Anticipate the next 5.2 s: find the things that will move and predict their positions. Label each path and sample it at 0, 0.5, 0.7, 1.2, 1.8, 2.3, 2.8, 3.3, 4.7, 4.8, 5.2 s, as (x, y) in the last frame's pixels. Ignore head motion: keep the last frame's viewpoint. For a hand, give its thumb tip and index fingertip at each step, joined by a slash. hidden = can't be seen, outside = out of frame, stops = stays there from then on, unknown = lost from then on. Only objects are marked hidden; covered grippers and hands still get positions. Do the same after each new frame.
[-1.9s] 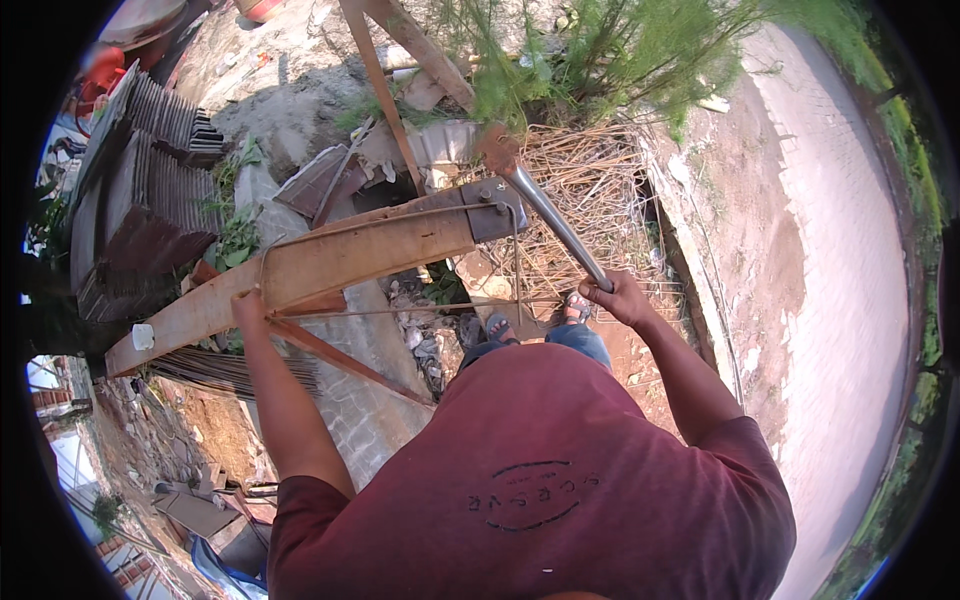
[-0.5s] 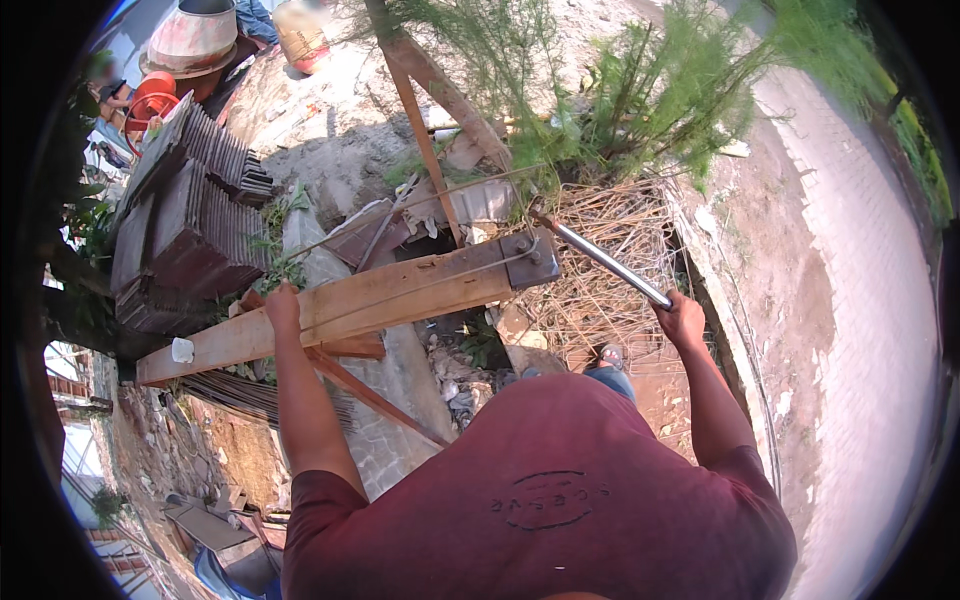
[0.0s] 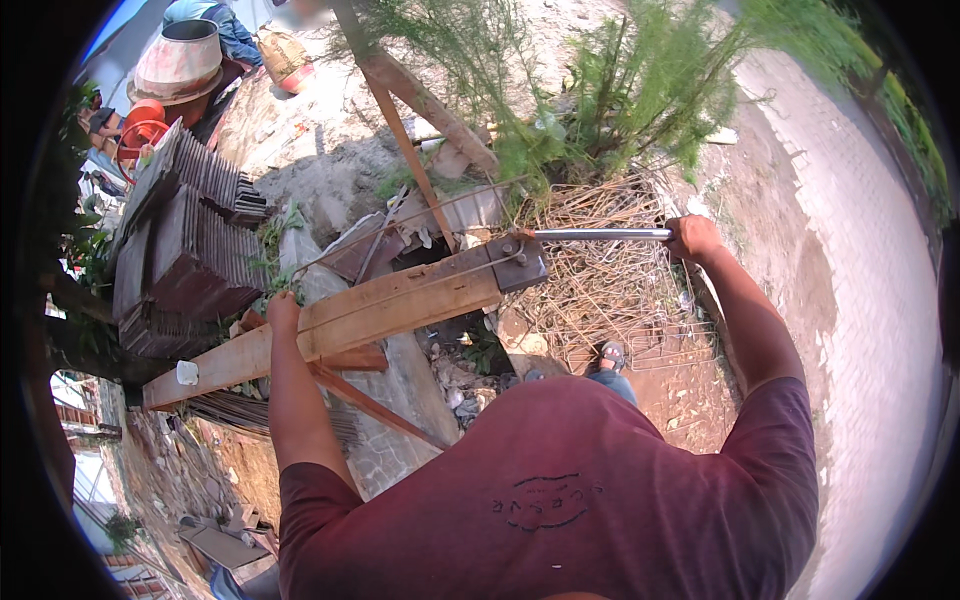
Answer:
steel rebar bending wrench: (603, 235) (604, 240) (599, 244) (533, 173) (518, 89) (561, 109) (568, 181) (542, 190) (544, 180) (548, 176) (559, 192)
thin rebar bent into a rectangular stirrup: (405, 292) (408, 293) (407, 295) (405, 295) (405, 303) (422, 328) (418, 278) stops
left hand: (292, 292)/(292, 294) (299, 296)/(298, 298) (294, 305)/(292, 307) (280, 288)/(284, 284) (276, 302)/(277, 295) (280, 316)/(286, 317) (319, 333)/(314, 335) (314, 328)/(307, 328) (309, 347)/(309, 356) stops
right hand: (663, 242)/(674, 237) (676, 242)/(676, 239) (669, 248)/(669, 246) (596, 204)/(604, 190) (530, 166)/(540, 174) (550, 179)/(558, 186) (563, 242)/(574, 251) (557, 245)/(570, 258) (555, 244)/(563, 251) (557, 243)/(565, 250) (559, 248)/(569, 256)

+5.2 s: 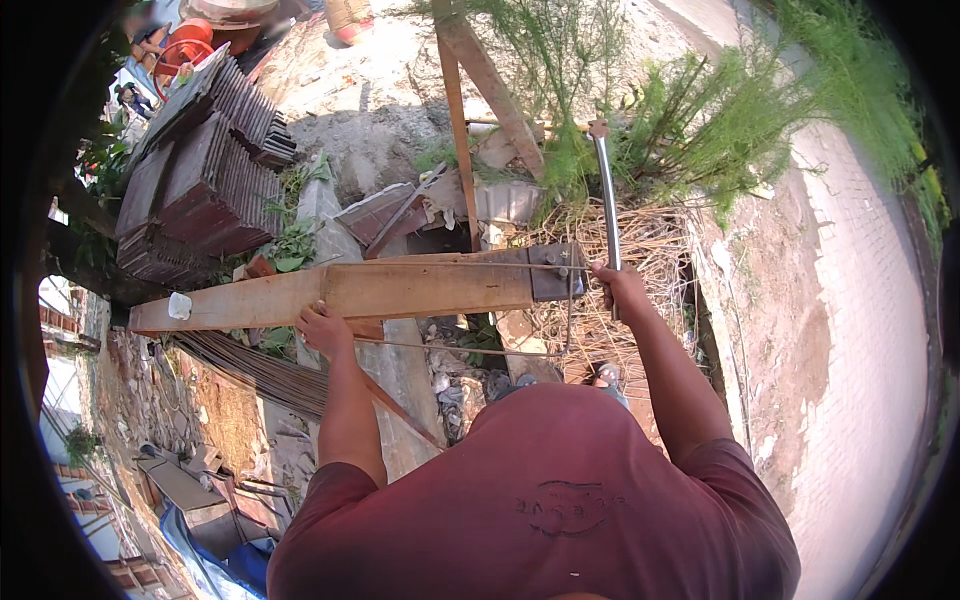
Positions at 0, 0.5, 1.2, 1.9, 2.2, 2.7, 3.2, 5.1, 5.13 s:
steel rebar bending wrench: (609, 210) (598, 202) (650, 247) (606, 197) (599, 196) (609, 211) (614, 227) (646, 282) (643, 275)
thin rebar bent into a rectangular stirrup: (450, 264) (455, 257) (460, 263) (476, 273) (475, 272) (475, 274) (462, 275) (495, 361) (501, 373)
left hand: (323, 303)/(310, 310) (419, 277)/(397, 249) (438, 238)/(415, 235) (435, 247)/(426, 243) (435, 246)/(428, 243) (434, 248)/(425, 247) (435, 246)/(426, 251) (477, 357)/(485, 358) (479, 363)/(488, 364)
right hand: (596, 265)/(603, 276) (588, 258)/(594, 274) (691, 271)/(700, 268) (612, 158)/(616, 152) (599, 159)/(603, 153) (626, 167)/(629, 160) (648, 175)/(650, 175) (672, 331)/(681, 339) (671, 331)/(680, 339)

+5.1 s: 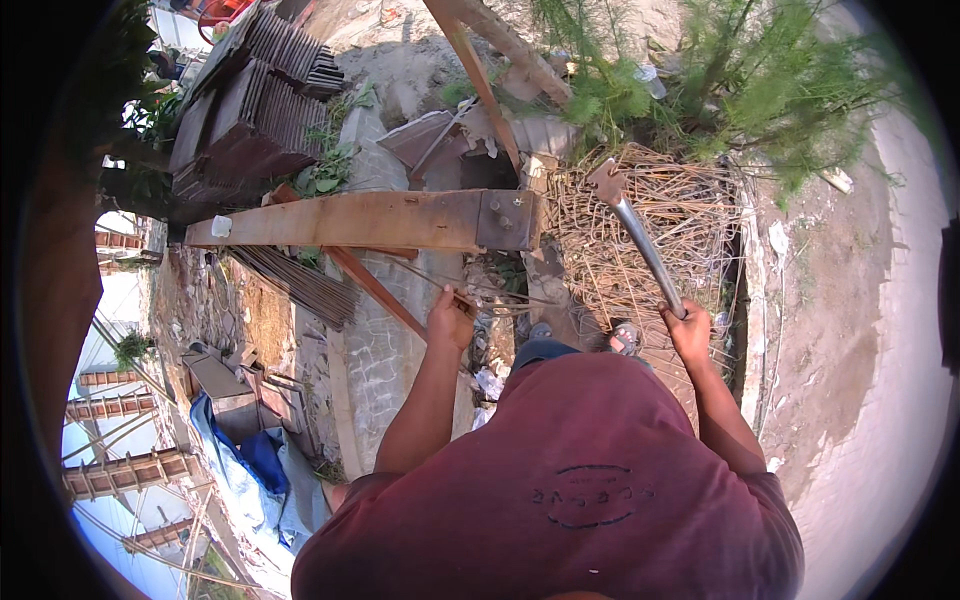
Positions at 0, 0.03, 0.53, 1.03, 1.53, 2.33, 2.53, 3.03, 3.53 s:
steel rebar bending wrench: (642, 243) (639, 234) (444, 218) (477, 204) (506, 133) (475, 133) (483, 151) (494, 152) (509, 147)
thin rebar bent into a rectangular stirrup: (462, 292) (465, 306) (445, 298) (435, 303) (506, 285) (456, 190) (466, 202) stops
left hand: (445, 286)/(453, 288) (445, 292)/(453, 295) (388, 270)/(406, 265) (411, 335)/(439, 336) (478, 296)/(461, 306) (425, 277)/(433, 294) (426, 292)/(435, 307) (421, 288)/(425, 301) (432, 284)/(435, 303)
right hand: (660, 307)/(669, 319) (658, 307)/(667, 319) (485, 327)/(475, 315) (451, 262)/(442, 261) (572, 265)/(570, 232) (520, 201)/(527, 193) (524, 215)/(528, 210) (507, 209)/(512, 205) (538, 204)/(542, 197)

